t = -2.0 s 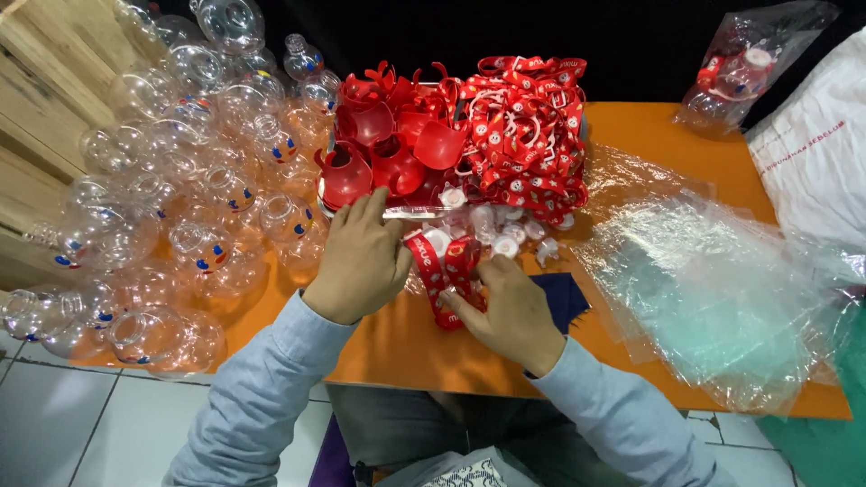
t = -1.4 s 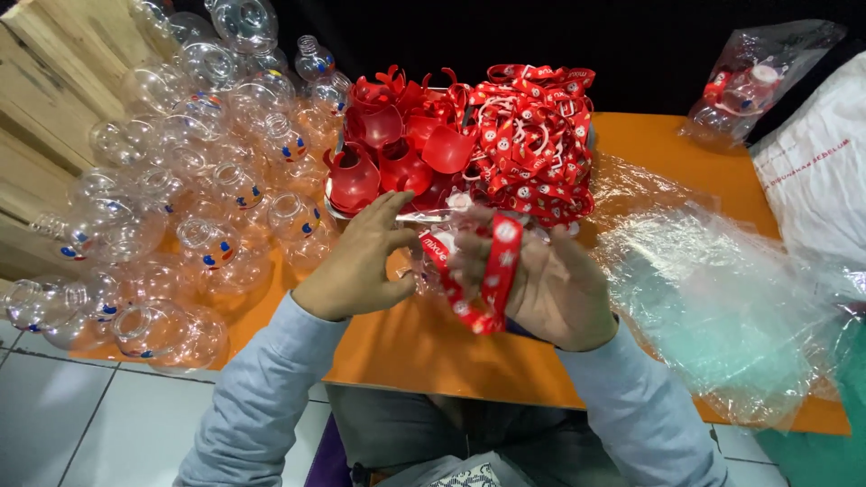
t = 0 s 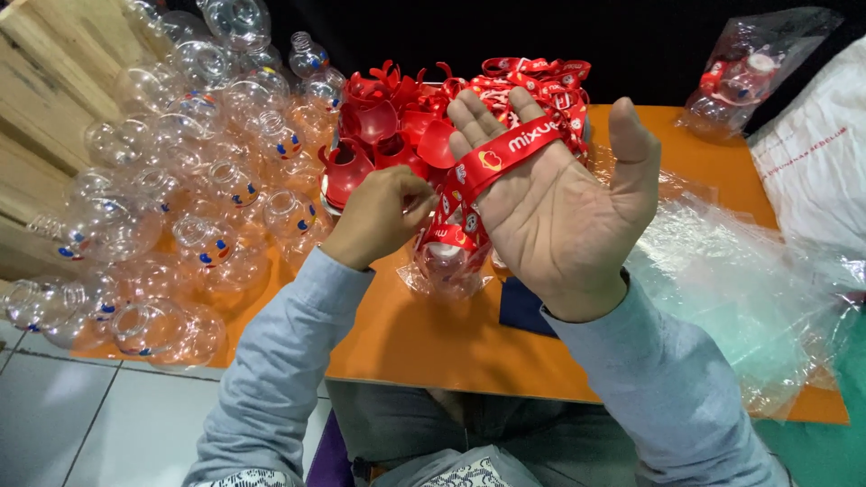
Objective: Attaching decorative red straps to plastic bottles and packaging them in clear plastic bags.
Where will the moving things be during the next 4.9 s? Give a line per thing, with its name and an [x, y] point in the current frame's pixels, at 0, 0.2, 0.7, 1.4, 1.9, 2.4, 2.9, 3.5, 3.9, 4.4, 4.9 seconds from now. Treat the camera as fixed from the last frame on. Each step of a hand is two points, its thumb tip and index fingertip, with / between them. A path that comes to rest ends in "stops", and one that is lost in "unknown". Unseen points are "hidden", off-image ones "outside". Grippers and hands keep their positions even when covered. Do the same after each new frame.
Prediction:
red printed strap: [490, 162] [488, 159] [451, 138] [499, 116] [480, 119] [488, 136] [505, 116] [488, 120] [481, 135] [483, 118] [465, 112]
left hand: [429, 199]/[427, 205] [419, 188]/[443, 154] [423, 139]/[429, 129] [439, 199]/[431, 198] [445, 190]/[450, 186] [456, 238]/[446, 216] [447, 248]/[464, 202] [463, 151]/[464, 138] [440, 155]/[463, 141] [463, 123]/[456, 135] [460, 123]/[444, 120]
right hand: [622, 116]/[506, 86] [612, 116]/[507, 84] [484, 170]/[449, 155] [517, 95]/[503, 96] [496, 112]/[500, 148] [501, 126]/[502, 123] [526, 82]/[504, 73] [492, 131]/[477, 106] [536, 138]/[488, 102] [516, 130]/[496, 136] [485, 151]/[492, 162]

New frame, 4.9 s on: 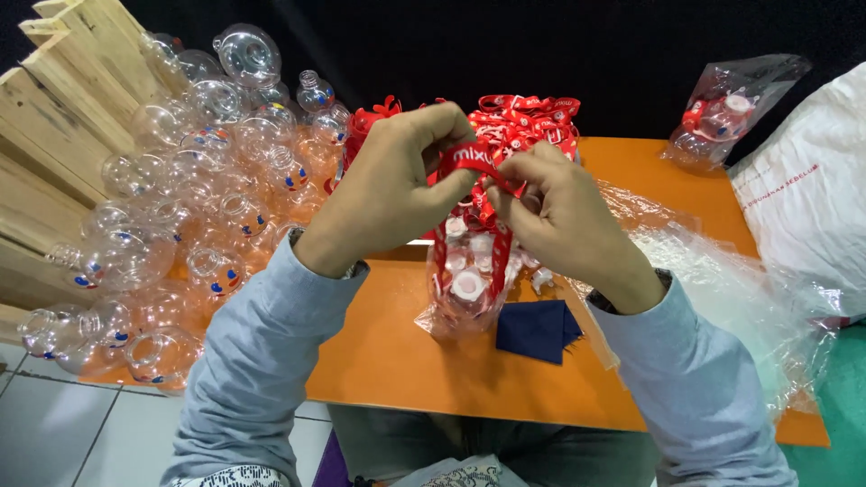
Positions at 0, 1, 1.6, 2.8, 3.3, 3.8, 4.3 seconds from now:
red printed strap: [474, 160] [493, 221] [514, 235] [455, 251] [455, 256] [458, 264] [455, 257]
left hand: [470, 171]/[456, 170] [474, 247]/[470, 181] [463, 269]/[463, 252] [460, 284]/[456, 266] [461, 275]/[453, 259] [457, 288]/[458, 237] [438, 270]/[434, 256]
right hand: [491, 192]/[497, 201] [495, 219]/[469, 218] [519, 221]/[505, 221] [475, 259]/[475, 248] [469, 269]/[467, 258] [473, 272]/[468, 250] [462, 258]/[463, 253]

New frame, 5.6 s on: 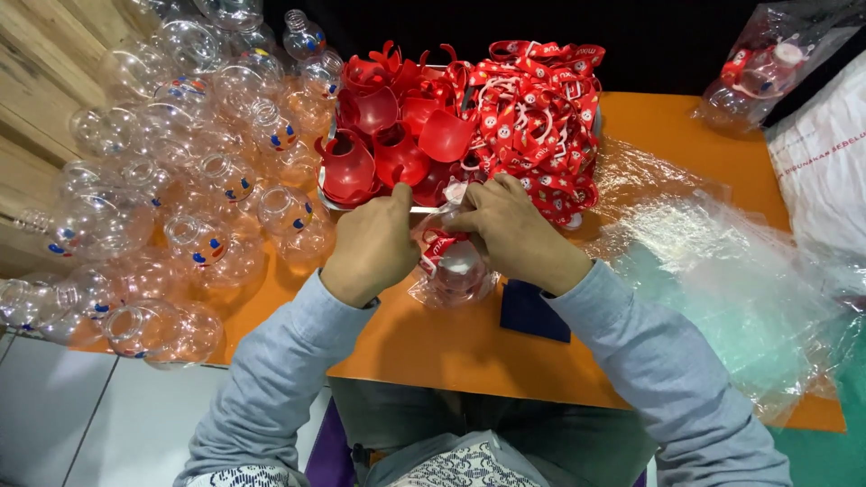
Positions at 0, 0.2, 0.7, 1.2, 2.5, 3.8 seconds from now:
red printed strap: [437, 246] [440, 235] [439, 218] [438, 219] [446, 227] [450, 231]
left hand: [412, 241]/[403, 215] [414, 229]/[411, 203] [426, 237]/[431, 218] [422, 228]/[446, 205] [418, 237]/[430, 224] [419, 234]/[441, 231]
right hand: [465, 234]/[446, 233] [463, 233]/[446, 227] [457, 226]/[458, 213] [457, 222]/[458, 212] [464, 243]/[459, 222] [474, 253]/[472, 243]

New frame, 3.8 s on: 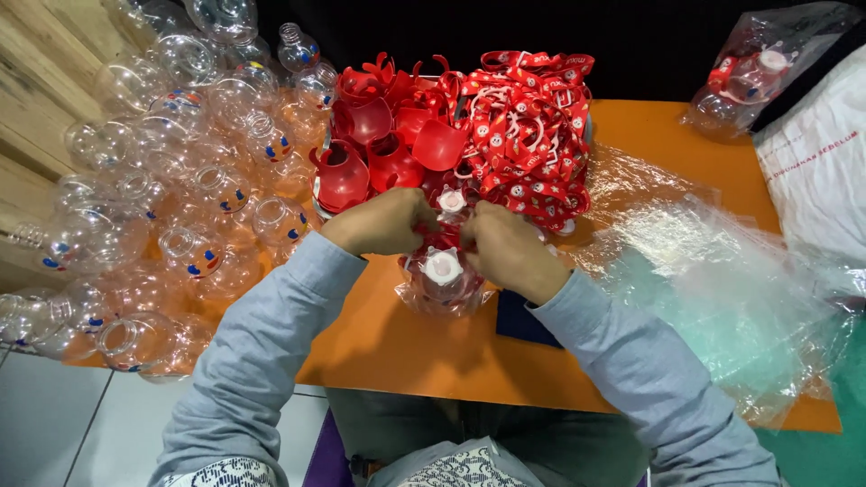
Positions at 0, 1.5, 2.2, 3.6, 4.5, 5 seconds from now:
clear plastic bottle with white cap: [444, 279] [421, 275] [449, 278] [448, 287] [448, 287] [457, 285]
red printed strap: [445, 237] [412, 251] [446, 241] [446, 253] stops
clear plastic bag: [444, 292] [424, 291] [446, 275] [450, 282] [446, 279] [458, 275]
left hand: [414, 240]/[436, 237] [387, 231]/[409, 235] [397, 247]/[407, 249] [409, 239]/[410, 229] [364, 271]/[374, 209] [455, 316]/[432, 243]
right hand: [469, 258]/[467, 248] [391, 308]/[410, 252] [483, 281]/[484, 284] [495, 273]/[482, 244] [473, 311]/[505, 223] [473, 309]/[482, 229]

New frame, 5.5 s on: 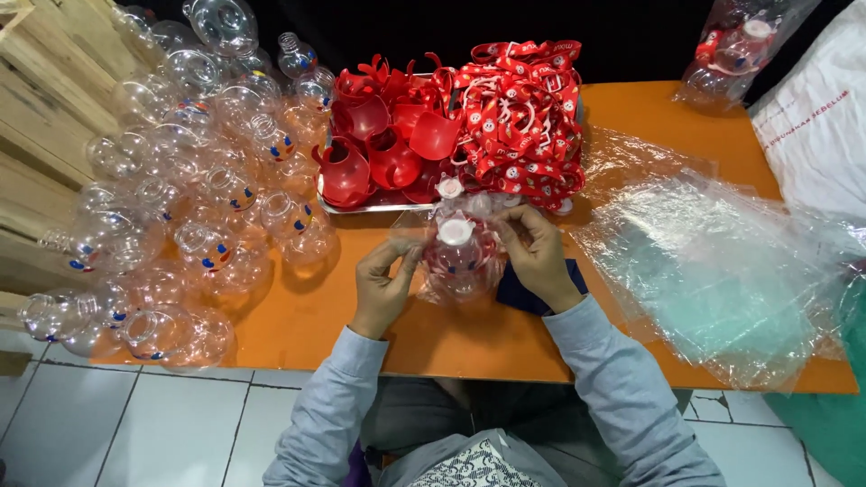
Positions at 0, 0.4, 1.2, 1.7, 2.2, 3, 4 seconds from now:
clear plastic bottle with white cap: [456, 256] [461, 265] [461, 267] [463, 274] [463, 274] [529, 226] [698, 47]
red printed strap: [440, 241] [447, 244] [456, 236] [473, 236] [473, 236] [557, 197] [739, 25]
clear plastic bag: [457, 252] [463, 259] [461, 259] [457, 268] [454, 277] [527, 217] [702, 26]
left hand: [423, 248]/[428, 247] [428, 255]/[431, 247] [425, 233]/[430, 226] [449, 245]/[433, 207] [467, 233]/[450, 193] [490, 189]/[510, 187] [686, 18]/[675, 19]
right hand: [497, 224]/[490, 222] [503, 236]/[500, 228] [492, 207]/[488, 200] [470, 271]/[478, 255] [455, 296]/[475, 248] [596, 201]/[574, 193] [681, 106]/[721, 84]

